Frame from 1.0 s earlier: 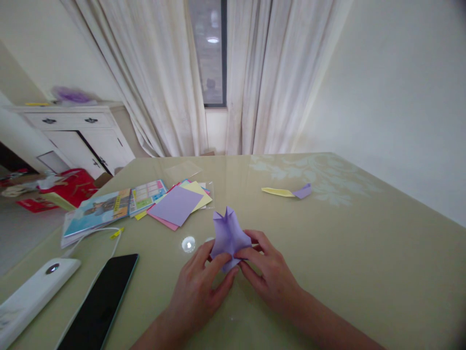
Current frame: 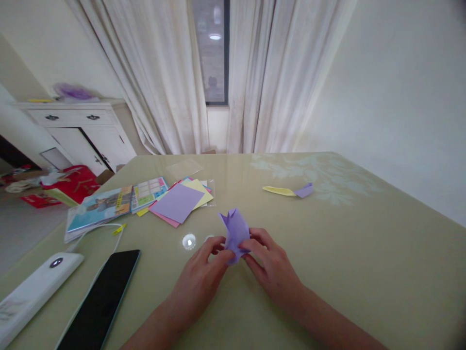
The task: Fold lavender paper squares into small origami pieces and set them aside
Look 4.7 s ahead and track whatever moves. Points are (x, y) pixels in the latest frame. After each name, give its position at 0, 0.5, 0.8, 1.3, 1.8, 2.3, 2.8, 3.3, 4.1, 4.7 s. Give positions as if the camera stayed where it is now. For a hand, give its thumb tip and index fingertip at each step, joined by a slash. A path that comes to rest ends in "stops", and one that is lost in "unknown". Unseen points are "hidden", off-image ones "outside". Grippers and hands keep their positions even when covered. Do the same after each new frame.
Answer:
partly folded lavender origami paper: (236, 234) (228, 232) (232, 234) (231, 244) (229, 240) (227, 257) (230, 262) (225, 255) (231, 259) (240, 271)
left hand: (222, 259)/(235, 257) (223, 253)/(224, 250) (220, 256)/(224, 242) (228, 260)/(231, 245) (226, 264)/(236, 261) (229, 262)/(233, 265) (231, 267)/(234, 262) (227, 262)/(229, 259) (222, 247)/(214, 225) (226, 246)/(228, 243)
right hand: (246, 252)/(238, 250) (240, 265)/(231, 249) (235, 275)/(230, 243) (241, 260)/(241, 254) (243, 249)/(241, 242) (238, 255)/(236, 254) (237, 258)/(234, 256) (238, 270)/(239, 253) (237, 261)/(239, 235) (244, 243)/(242, 248)

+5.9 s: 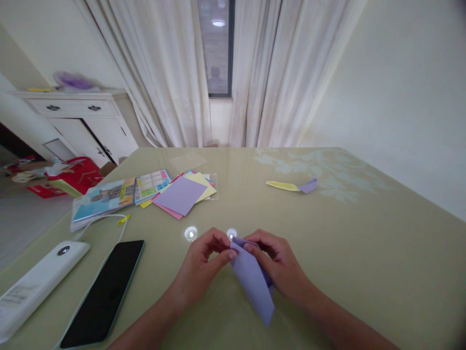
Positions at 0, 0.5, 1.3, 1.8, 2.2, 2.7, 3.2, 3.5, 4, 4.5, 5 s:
partly folded lavender origami paper: (253, 279) (251, 250) (250, 278) (256, 283) (250, 283) (245, 251) (243, 230) (243, 227) (242, 230) (239, 234) (241, 234)
left hand: (236, 251)/(233, 246) (234, 244)/(224, 237) (235, 251)/(234, 255) (241, 255)/(241, 256) (238, 244)/(237, 252) (225, 231)/(224, 234) (225, 234)/(221, 238) (224, 235)/(221, 238) (225, 232)/(223, 235) (226, 236)/(225, 238) (224, 235)/(227, 238)
right hand: (244, 244)/(239, 248) (245, 241)/(244, 239) (246, 245)/(246, 250) (243, 246)/(249, 238) (238, 249)/(239, 248) (243, 248)/(245, 248) (258, 225)/(267, 221) (262, 226)/(269, 227) (265, 221)/(267, 216) (258, 227)/(255, 230) (257, 227)/(254, 228)

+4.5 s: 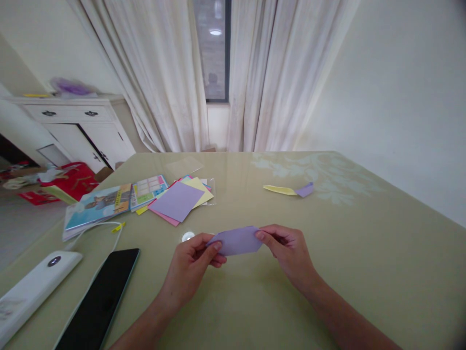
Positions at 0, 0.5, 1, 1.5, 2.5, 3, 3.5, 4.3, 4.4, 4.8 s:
partly folded lavender origami paper: (237, 240) (238, 240) (236, 233) (237, 234) (239, 238) (238, 238) (236, 237) (232, 234) (229, 237) (221, 243)
left hand: (223, 242)/(222, 244) (221, 241)/(224, 245) (216, 245)/(219, 235) (214, 246)/(219, 234) (213, 249)/(219, 244) (215, 252)/(221, 249) (220, 251)/(222, 251) (218, 243)/(223, 234) (225, 254)/(234, 243) (233, 260)/(239, 255)
right hand: (255, 232)/(253, 236) (254, 233)/(252, 234) (257, 227)/(254, 232) (258, 230)/(259, 229) (256, 242)/(253, 236) (251, 246)/(244, 242) (248, 246)/(243, 240) (245, 248)/(244, 235) (243, 252)/(239, 239) (241, 262)/(230, 248)

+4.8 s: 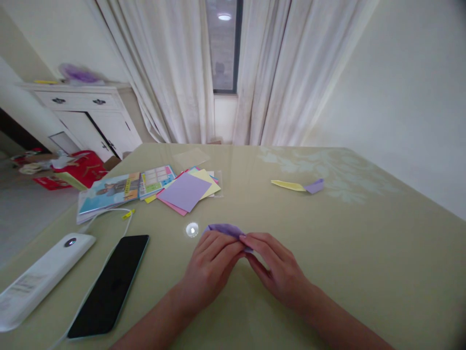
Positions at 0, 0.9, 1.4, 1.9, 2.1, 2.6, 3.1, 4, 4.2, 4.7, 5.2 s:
partly folded lavender origami paper: (229, 234) (229, 237) (231, 241) (232, 241) (234, 241) (235, 242) (235, 244) (234, 242) (235, 245) (229, 236) (241, 220)
left hand: (241, 251)/(247, 247) (243, 255)/(246, 252) (244, 254)/(245, 254) (240, 248)/(242, 243) (245, 251)/(239, 247) (244, 251)/(243, 248) (246, 256)/(243, 253) (244, 252)/(246, 257) (244, 253)/(246, 255) (237, 251)/(241, 250) (222, 237)/(229, 232)
right hand: (249, 254)/(239, 240) (255, 255)/(250, 258) (255, 255)/(249, 248) (248, 254)/(245, 244) (249, 251)/(244, 246) (252, 253)/(249, 256) (256, 254)/(248, 244) (256, 254)/(249, 250) (254, 255)/(246, 250) (253, 244)/(249, 249) (261, 231)/(258, 236)

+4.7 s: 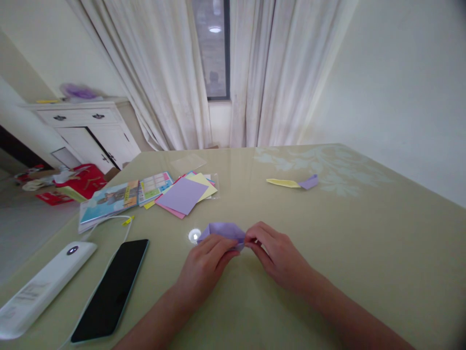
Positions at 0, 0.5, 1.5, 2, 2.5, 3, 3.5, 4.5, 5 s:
partly folded lavender origami paper: (226, 235) (238, 220) (240, 225) (241, 232) (240, 228) (240, 233) (244, 245) (257, 270) (248, 274)
left hand: (234, 249)/(239, 248) (219, 237)/(226, 232) (225, 236)/(230, 239) (229, 243)/(232, 244) (228, 236)/(229, 242) (229, 235)/(232, 233) (230, 238)/(226, 238) (253, 298)/(259, 259) (260, 300)/(249, 275)
right hand: (249, 241)/(246, 246) (258, 229)/(254, 234) (257, 228)/(254, 234) (257, 235)/(256, 240) (253, 234)/(254, 237) (255, 231)/(257, 230) (258, 238)/(248, 237) (255, 249)/(246, 255) (245, 243)/(234, 244)

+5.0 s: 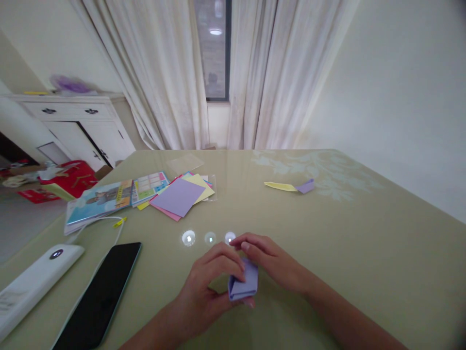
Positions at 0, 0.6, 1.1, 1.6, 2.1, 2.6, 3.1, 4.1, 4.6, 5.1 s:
partly folded lavender origami paper: (245, 279) (240, 273) (240, 273) (249, 282) (244, 295) (240, 296) (243, 300) (237, 269) (234, 263) (233, 259)
left hand: (258, 307)/(246, 280) (248, 289)/(237, 261) (250, 292)/(234, 267) (237, 269)/(241, 276) (237, 267)/(240, 288) (233, 256)/(232, 282) (242, 272)/(236, 277) (242, 269)/(241, 266) (239, 265)/(241, 259) (238, 258)/(240, 260)
right hand: (242, 247)/(230, 248) (249, 282)/(235, 251) (251, 289)/(239, 256) (256, 273)/(251, 276) (255, 297)/(253, 294) (251, 299)/(254, 296) (249, 291)/(251, 291) (248, 262)/(245, 255) (246, 256)/(238, 251) (246, 254)/(240, 249)

